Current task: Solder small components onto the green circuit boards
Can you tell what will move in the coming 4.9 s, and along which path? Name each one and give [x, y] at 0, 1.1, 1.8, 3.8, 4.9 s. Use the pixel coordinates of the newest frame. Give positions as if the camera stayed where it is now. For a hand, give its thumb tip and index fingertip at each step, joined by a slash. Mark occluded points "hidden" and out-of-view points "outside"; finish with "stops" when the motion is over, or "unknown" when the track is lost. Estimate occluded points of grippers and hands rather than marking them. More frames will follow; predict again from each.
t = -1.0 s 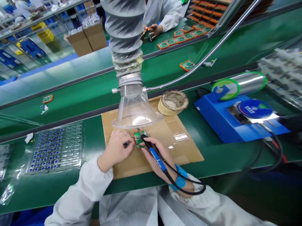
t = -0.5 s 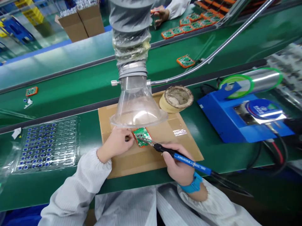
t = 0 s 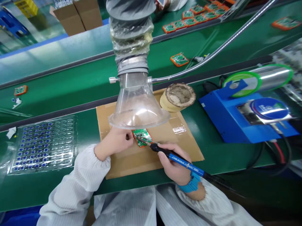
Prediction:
blue soldering iron: [176, 158] [176, 160] [181, 160] [182, 151] [149, 152]
green circuit board with orange rim: [142, 136] [142, 137] [142, 137] [33, 94] [33, 94]
green circuit board with orange rim: [179, 60] [179, 60] [179, 60] [127, 128] [139, 128]
left hand: [129, 139]/[130, 143] [130, 137]/[130, 140] [129, 139]/[130, 141] [120, 145]/[122, 138] [39, 176]/[46, 171]
right hand: [159, 151]/[159, 149] [160, 151]/[159, 150] [165, 152]/[166, 149] [170, 146]/[170, 142] [136, 153]/[141, 135]

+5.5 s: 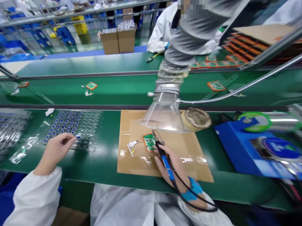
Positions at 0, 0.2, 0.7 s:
blue soldering iron: [166, 164] [166, 164] [172, 155]
green circuit board with orange rim: [150, 142] [150, 142] [155, 138]
small blue component: [78, 136] [115, 139] hidden
left hand: [77, 139]/[75, 140] [112, 137]/[111, 139] [156, 151]/[152, 154]
right hand: [156, 156]/[157, 146] [155, 158]/[157, 146] [157, 148]/[160, 142]

